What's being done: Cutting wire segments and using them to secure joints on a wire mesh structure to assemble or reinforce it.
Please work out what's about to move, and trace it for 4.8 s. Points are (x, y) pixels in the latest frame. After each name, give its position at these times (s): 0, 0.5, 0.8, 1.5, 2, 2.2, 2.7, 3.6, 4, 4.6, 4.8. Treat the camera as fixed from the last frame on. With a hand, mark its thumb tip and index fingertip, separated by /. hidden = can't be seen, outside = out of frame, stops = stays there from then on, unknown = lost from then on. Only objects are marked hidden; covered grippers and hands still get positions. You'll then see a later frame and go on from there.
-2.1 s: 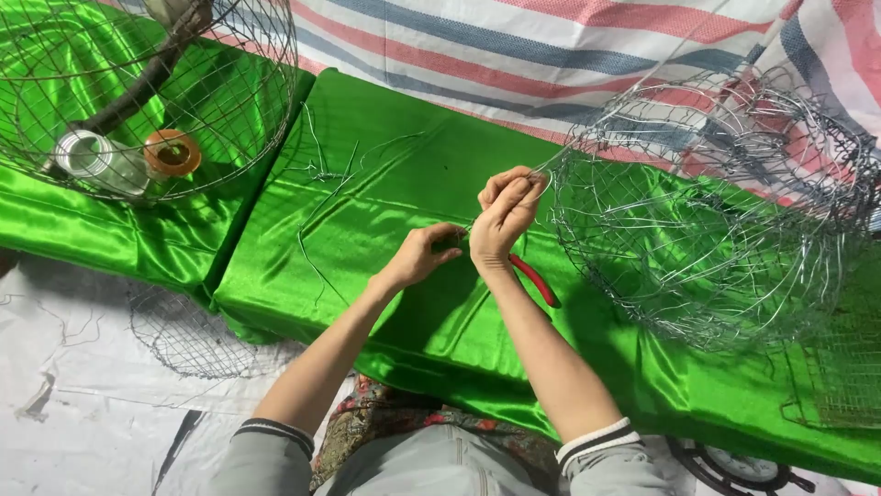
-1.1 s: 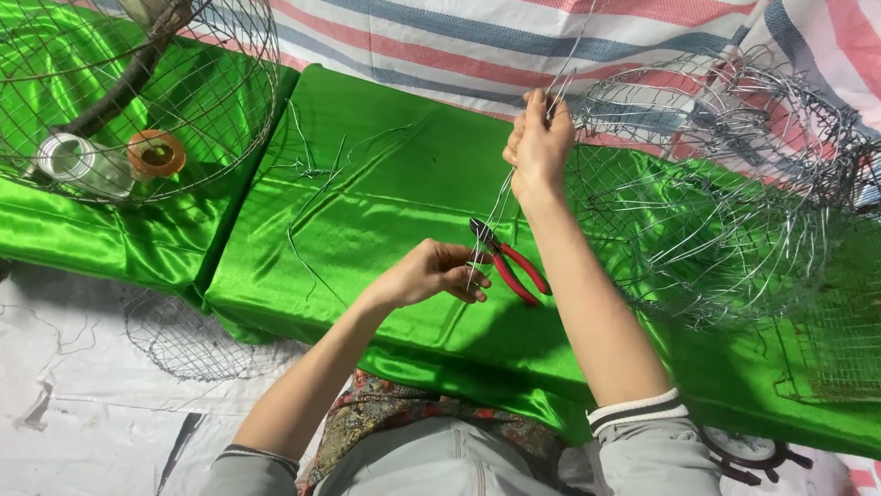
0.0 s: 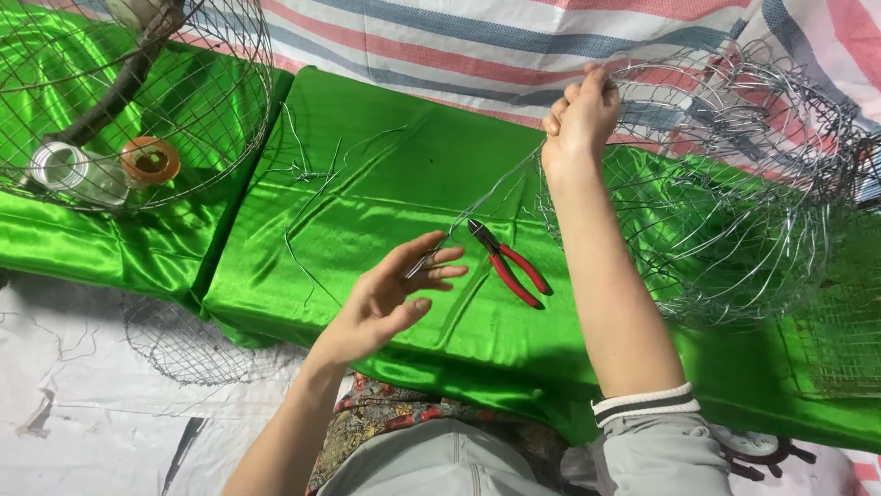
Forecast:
bundle of thin silver wires: (530, 158) (486, 166) (463, 157) (436, 148) (409, 143) (404, 150) (409, 159) (429, 178) (431, 184) (422, 174) (434, 183)
single silver wire strand: hidden hidden hidden hidden hidden (440, 169) (430, 194) (420, 208) (426, 222) (421, 236) (424, 233)
left hand: (430, 302)/(440, 235) (427, 284)/(446, 268) (335, 237)/(353, 219) (296, 223)/(311, 211) (280, 222)/(293, 211) (294, 218)/(305, 207) (292, 206)/(303, 198) (341, 232)/(349, 225) (325, 245)/(334, 237) (300, 236)/(312, 230) (333, 249)/(342, 241)
right hand: (600, 72)/(582, 68) (509, 105)/(498, 101) (533, 99)/(519, 88) (562, 106)/(554, 85) (559, 84)/(545, 60) (525, 109)/(513, 90) (517, 176)/(513, 155) (463, 217)/(458, 205) (479, 226)/(474, 217) (473, 234)/(466, 230) (475, 231)/(469, 225)

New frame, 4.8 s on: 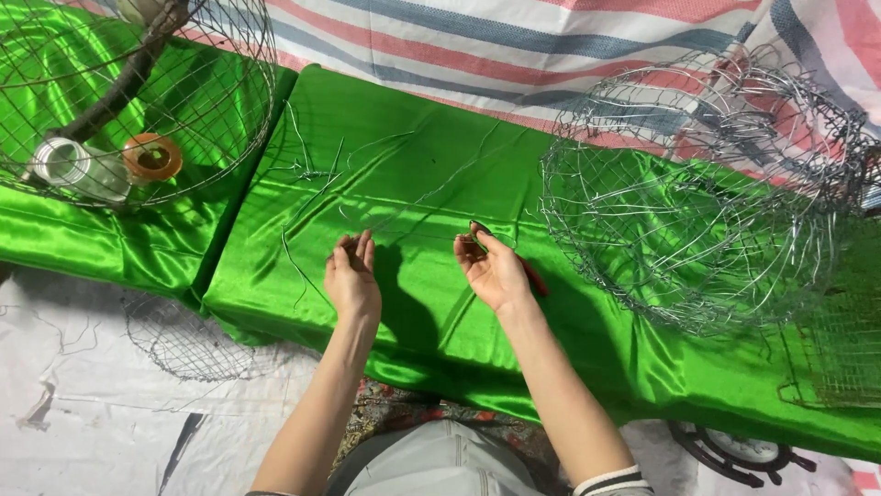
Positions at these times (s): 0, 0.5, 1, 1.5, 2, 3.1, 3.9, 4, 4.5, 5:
single silver wire strand: (427, 234) (430, 232) (443, 214) (423, 207) (408, 229) (409, 255) (301, 163) (306, 162) (315, 148) (418, 187)
left hand: (336, 249)/(345, 241) (354, 265)/(360, 260) (402, 305)/(407, 281) (367, 224)/(385, 215) (311, 185)/(358, 212) (257, 261)/(322, 277) (262, 135)/(322, 186) (264, 134)/(326, 186) (287, 116)/(341, 180) (422, 182)/(448, 176)
right hand: (478, 234)/(472, 227) (491, 216)/(485, 208) (510, 211)/(505, 203) (492, 206)/(489, 198) (445, 249)/(441, 219) (517, 206)/(520, 201) (432, 261)/(409, 245) (432, 258)/(409, 245) (443, 255)/(419, 252) (463, 255)/(443, 239)

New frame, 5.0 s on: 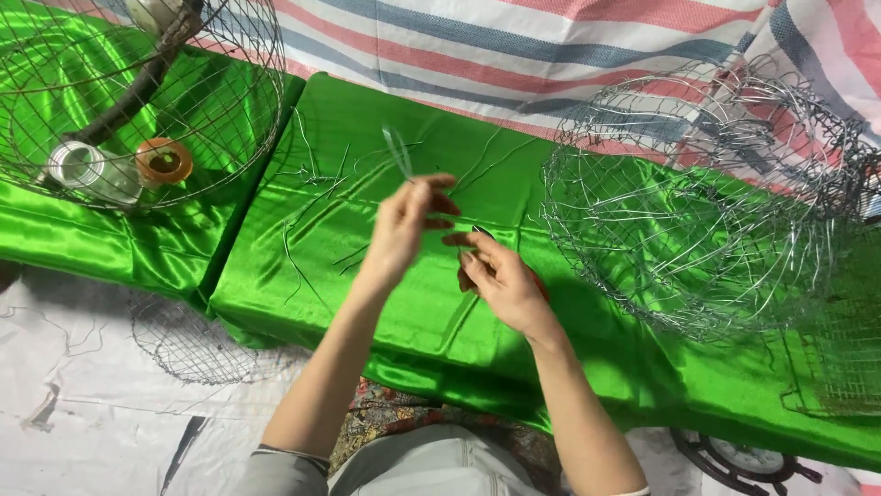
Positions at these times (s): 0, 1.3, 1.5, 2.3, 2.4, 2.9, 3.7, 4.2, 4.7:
single silver wire strand: (420, 190) (408, 208) (414, 241) (428, 261) (428, 262) (428, 254) (406, 194) (403, 208) (388, 158)
left hand: (424, 185)/(450, 179) (363, 197)/(378, 194) (347, 216)/(362, 219) (402, 261)/(371, 269) (398, 261)/(364, 266) (390, 252)/(349, 263) (355, 228)/(357, 229) (337, 243)/(343, 238) (356, 211)/(370, 213)
right hand: (464, 257)/(445, 242) (507, 289)/(492, 294) (511, 305)/(498, 311) (520, 290)/(497, 304) (519, 288)/(499, 300) (524, 270)/(508, 275) (457, 170)/(443, 163) (461, 184)/(457, 182) (489, 150)/(476, 137)

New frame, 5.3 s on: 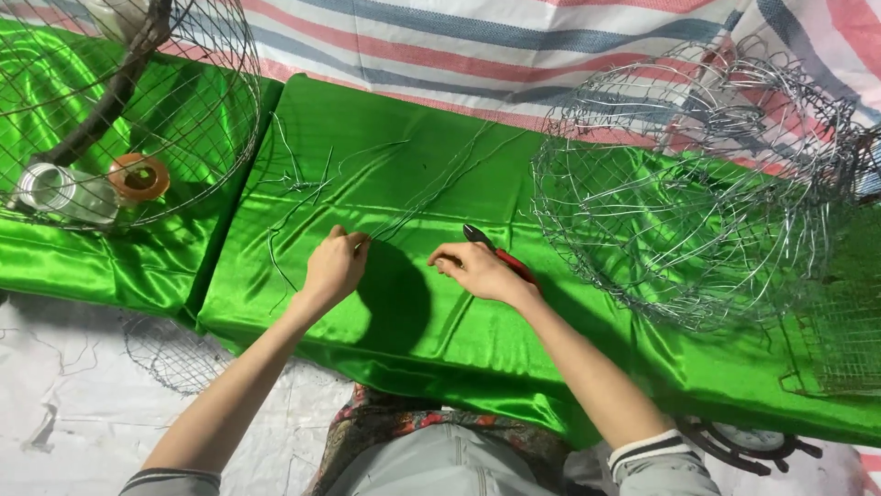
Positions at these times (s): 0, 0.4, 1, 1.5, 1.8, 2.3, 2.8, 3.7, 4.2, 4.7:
bundle of thin silver wires: (438, 189) (438, 189) (430, 189) (423, 189) (419, 195) (445, 136) (398, 138) (451, 137) (446, 128) (439, 125)
left hand: (367, 247)/(368, 243) (378, 247)/(374, 234) (380, 234)/(375, 227) (382, 228)/(383, 224) (375, 239)/(381, 227) (419, 223)/(434, 210) (422, 241)/(430, 232) (434, 237)/(452, 232) (436, 237)/(454, 226) (437, 228)/(458, 232)
right hand: (438, 266)/(428, 266) (420, 259)/(412, 255) (427, 263)/(418, 260) (422, 263)/(415, 263) (429, 259)/(420, 257) (434, 169)/(423, 157) (413, 215)/(412, 226) (451, 157)/(446, 172) (446, 157)/(443, 174) (433, 162)/(429, 177)

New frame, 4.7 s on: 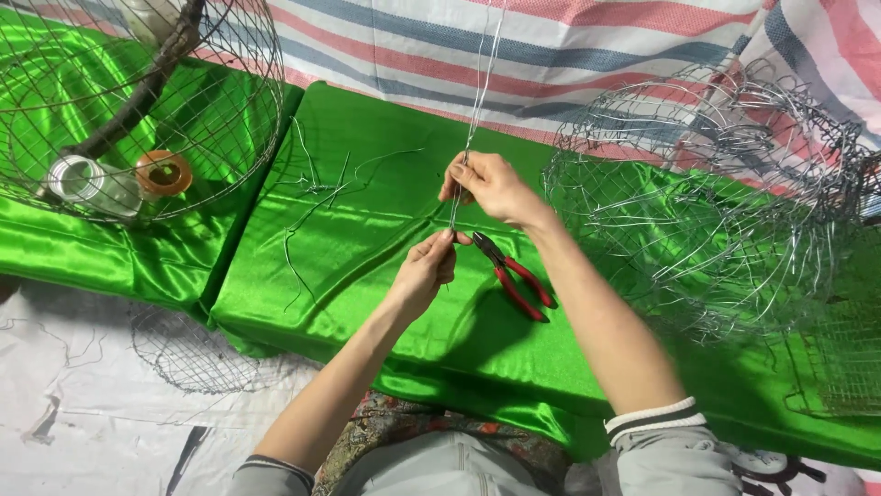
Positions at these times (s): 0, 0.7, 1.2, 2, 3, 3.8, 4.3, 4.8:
bundle of thin silver wires: (472, 127) (484, 130) (481, 137) (497, 130) (487, 137) (489, 135) (476, 132) (538, 93)
left hand: (449, 233)/(469, 238) (460, 235)/(475, 239) (457, 248)/(469, 252) (468, 261)/(483, 263) (470, 243)/(473, 271) (472, 241)/(473, 269) (465, 240)/(460, 262) (506, 215)/(501, 249)
right hand: (448, 168)/(444, 183) (467, 157)/(445, 162) (462, 174)/(442, 177) (489, 148)/(464, 153) (476, 169)/(454, 176) (479, 168)/(453, 176) (465, 179)/(441, 183) (533, 131)/(502, 132)

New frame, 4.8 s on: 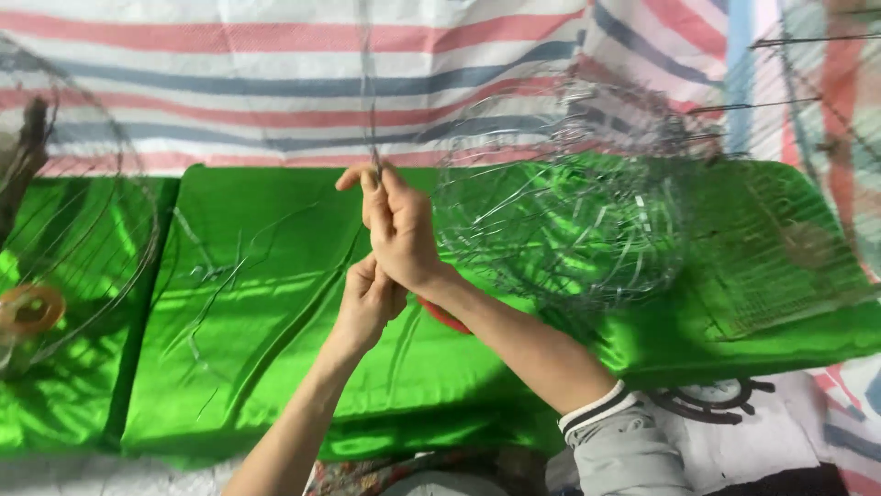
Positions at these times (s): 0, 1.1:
bundle of thin silver wires: (373, 138) (746, 2)
left hand: (391, 251)/(397, 285) (645, 79)/(671, 76)
right hand: (370, 176)/(343, 184) outside

